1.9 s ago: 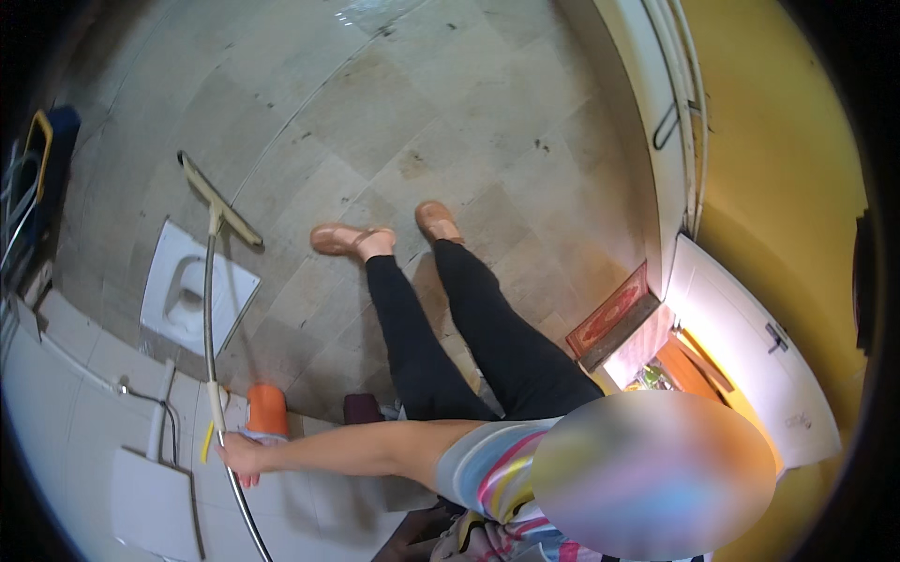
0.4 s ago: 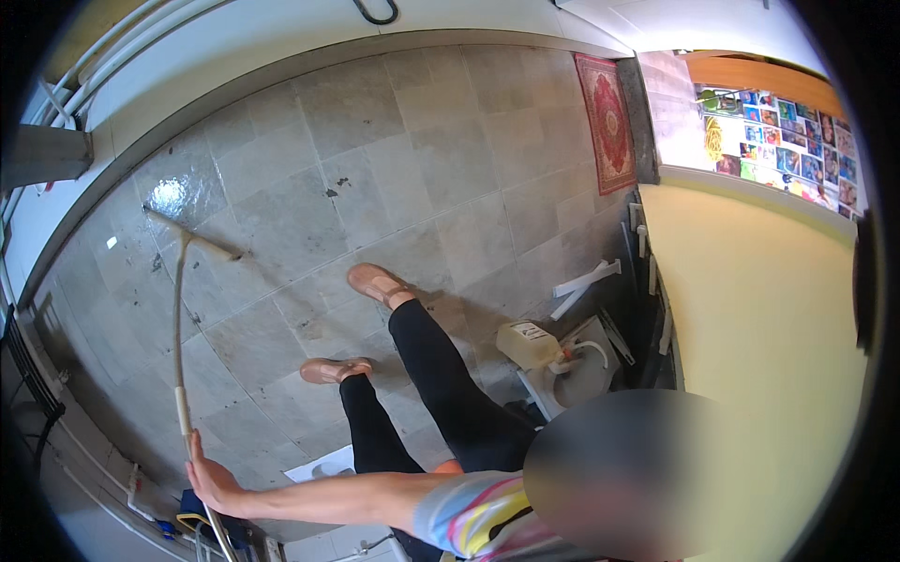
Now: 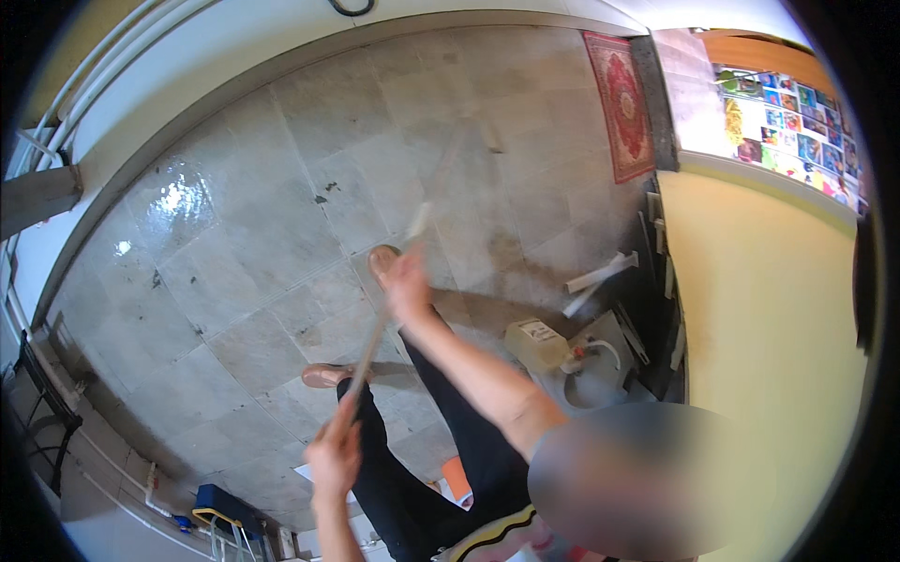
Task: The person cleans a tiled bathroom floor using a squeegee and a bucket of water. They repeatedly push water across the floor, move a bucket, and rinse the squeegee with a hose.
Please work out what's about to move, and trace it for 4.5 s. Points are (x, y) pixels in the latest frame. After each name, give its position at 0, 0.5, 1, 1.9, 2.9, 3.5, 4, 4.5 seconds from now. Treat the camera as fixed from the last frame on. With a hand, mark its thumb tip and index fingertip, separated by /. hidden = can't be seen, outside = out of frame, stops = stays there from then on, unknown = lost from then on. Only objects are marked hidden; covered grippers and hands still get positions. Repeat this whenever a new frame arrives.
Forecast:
long-handled floor squeegee: (416, 228) (329, 201) (203, 440) (278, 471) (152, 391) (172, 445) (138, 437) (217, 514)
left hand: (353, 432)/(349, 400) (282, 428)/(264, 394) outside outside (255, 513)/(236, 500) outside/(258, 561) (220, 548)/(203, 537) outside
right hand: (393, 265)/(410, 245) (321, 232)/(338, 222) (231, 472)/(226, 442) (313, 478)/(305, 459) (179, 381)/(187, 378) (200, 469)/(192, 449) (165, 429)/(172, 423) (243, 531)/(243, 522)

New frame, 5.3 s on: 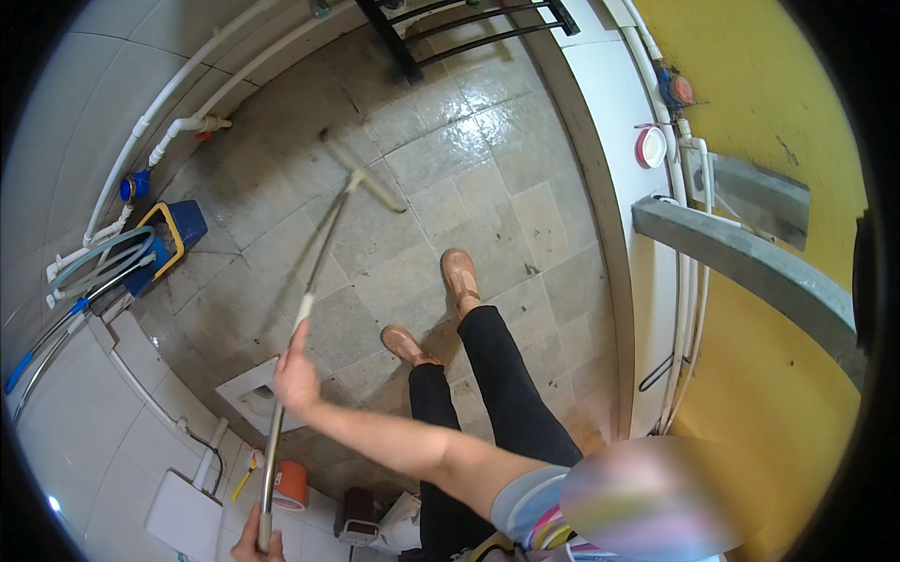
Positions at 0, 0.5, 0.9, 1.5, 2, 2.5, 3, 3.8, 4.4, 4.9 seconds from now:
long-handled floor squeegee: (305, 309) (444, 199) (417, 202) (357, 333) (412, 337) (391, 322) (390, 335) (410, 261) (426, 162) (286, 267)
dark steel wool scrubber: hidden hidden hidden (312, 141) (312, 141) (317, 135) outside (319, 3) stops
left hand: (274, 531)/(257, 510) (410, 333)/(395, 299) (407, 420)/(388, 392) (352, 525)/(339, 509) (349, 523)/(339, 513) (349, 517)/(350, 515) (358, 530)/(354, 525) (357, 492)/(342, 483) (415, 368)/(403, 358) (300, 501)/(280, 488)
right hand: (285, 353)/(312, 323) (460, 149)/(471, 132) (415, 239)/(433, 210) (356, 248)/(360, 247) (348, 138)/(357, 124) (345, 136)/(348, 129) outside (383, 258)/(384, 286) (439, 171)/(440, 184) (292, 278)/(294, 294)

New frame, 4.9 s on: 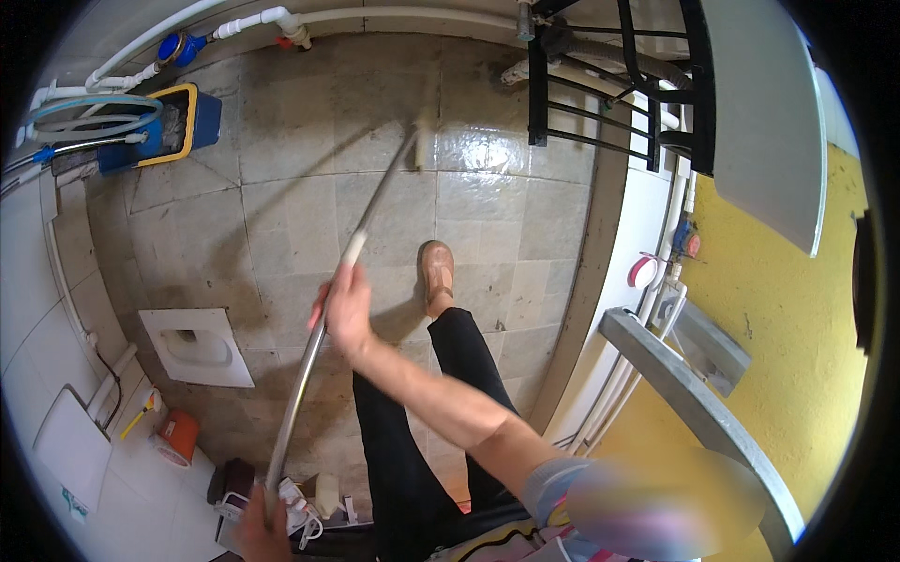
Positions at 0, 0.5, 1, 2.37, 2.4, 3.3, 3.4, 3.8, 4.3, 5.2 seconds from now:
long-handled floor squeegee: (353, 250) (335, 243) (471, 264) (278, 267) (270, 269) (165, 338) (158, 349) (395, 325) (220, 383) (298, 270)
left hand: (282, 504)/(259, 486) (286, 490)/(269, 476) (381, 472)/(366, 454) (229, 529)/(211, 509) (215, 534)/(197, 513) (151, 551)/(133, 532) (147, 544)/(129, 529) (319, 487)/(310, 481) (194, 556)/(180, 545) (274, 435)/(268, 428)
right hand: (346, 261)/(336, 276) (321, 259)/(329, 263) (466, 272)/(458, 285) (267, 279)/(267, 290) (253, 280)/(255, 291) (163, 348)/(170, 342) (156, 358)/(160, 352) (410, 317)/(409, 319) (218, 391)/(227, 398) (325, 223)/(341, 200)

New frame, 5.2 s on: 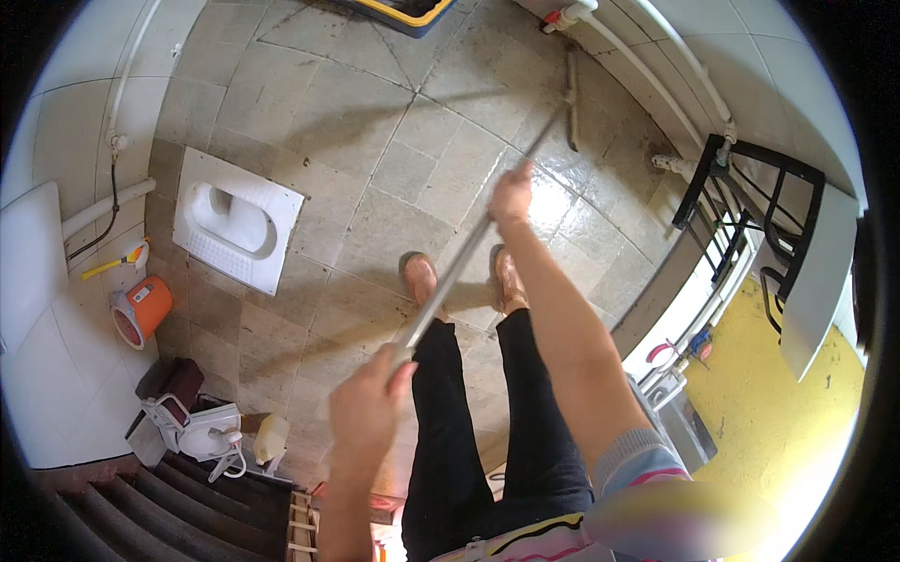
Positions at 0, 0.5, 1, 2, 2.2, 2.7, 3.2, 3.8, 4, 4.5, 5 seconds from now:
long-handled floor squeegee: (499, 205) (280, 269) (500, 122) (224, 226) (226, 207) (251, 176) (266, 182) (320, 145) (300, 127) (252, 106) (156, 189)
blue mop bucket with yellow rim: (397, 11) (397, 11) (397, 11) (397, 11) outside (395, 1) (449, 36) (457, 34) stops
left hand: (412, 368)/(392, 357) (284, 535)/(277, 527) (458, 344)/(450, 344) (307, 449)/(319, 449) (281, 426)/(295, 428) (254, 409)/(261, 412) (273, 422)/(279, 431) (354, 413)/(352, 404) (365, 392)/(359, 382) (224, 323)/(230, 320) (121, 435)/(117, 421)
right hand: (502, 178)/(520, 168) (267, 321)/(295, 276) (489, 134)/(508, 111) (433, 67)/(447, 74) (424, 30)/(438, 39) (467, 41)/(476, 47) (547, 88)/(556, 93) (379, 147)/(373, 176) (304, 142)/(310, 165) (293, 170)/(298, 145) (166, 216)/(170, 232)

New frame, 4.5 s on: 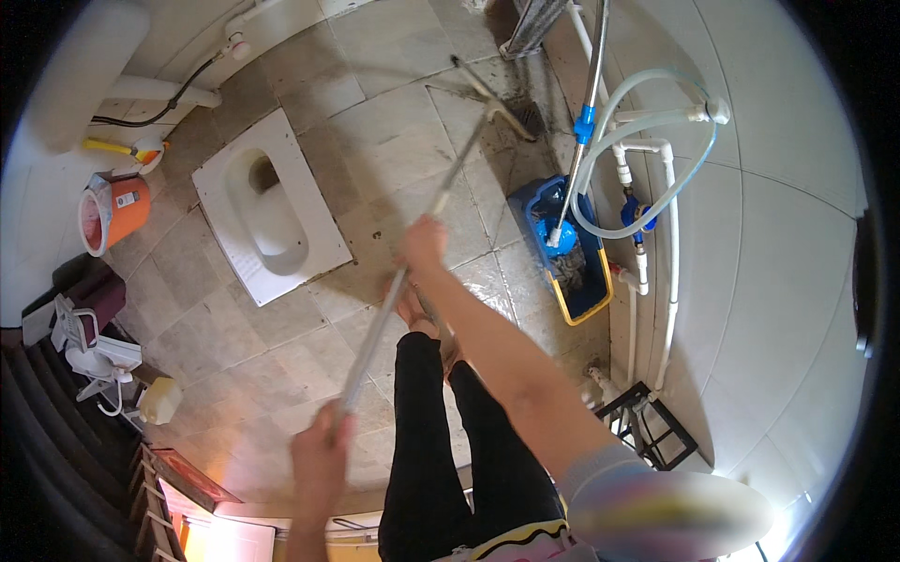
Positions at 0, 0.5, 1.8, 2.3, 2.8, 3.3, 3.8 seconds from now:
long-handled floor squeegee: (436, 208) (321, 223) (345, 344) (384, 460) (384, 338) (374, 396) (330, 329)
left hand: (351, 420)/(339, 408) (158, 471)/(148, 449) (351, 561)/outside outside (374, 500)/(366, 504) (359, 539)/(352, 540) (390, 506)/(384, 501)
right hand: (400, 260)/(417, 242) (296, 241)/(285, 256) (341, 354)/(325, 374) (379, 469)/(376, 483) (384, 333)/(377, 353) (371, 404)/(365, 417) (337, 329)/(340, 335)

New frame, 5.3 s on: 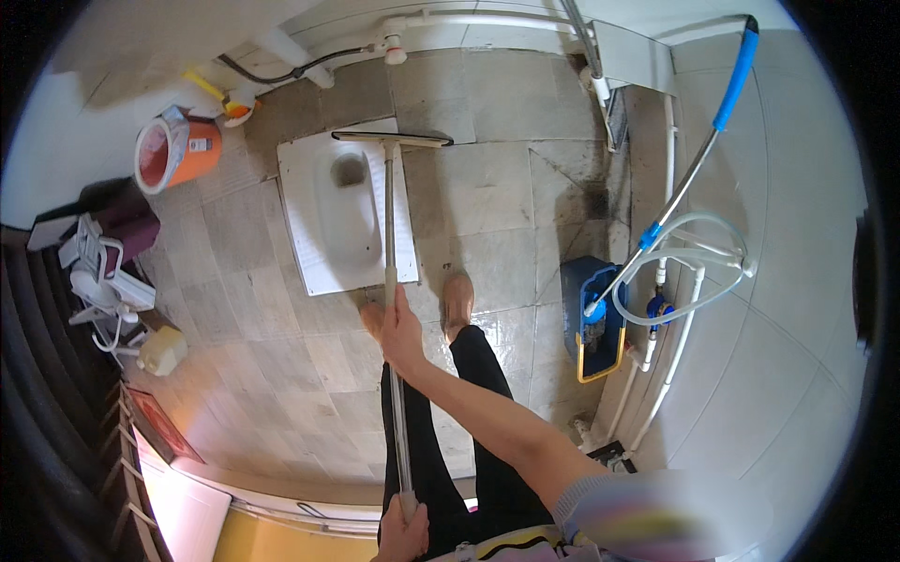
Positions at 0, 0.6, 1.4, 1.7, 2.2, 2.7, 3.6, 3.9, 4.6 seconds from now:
long-handled floor squeegee: (391, 285) (486, 198) (375, 223) (553, 254) (454, 228) (294, 258) (400, 305) (298, 293) (483, 265)
left hand: (425, 503)/(418, 505) (420, 351)/(412, 338) (166, 434)/(160, 399) (419, 350)/(427, 316) (249, 365)/(264, 314) (122, 455)/(116, 411) (250, 378)/(260, 358) (113, 426)/(119, 392) (311, 414)/(321, 383)
right hand: (389, 304)/(402, 280) (477, 182)/(500, 172) (333, 232)/(355, 228) (548, 243)/(549, 245) (437, 219)/(437, 226) (258, 289)/(284, 282) (426, 294)/(430, 304) (270, 281)/(271, 300) (461, 268)/(483, 258)

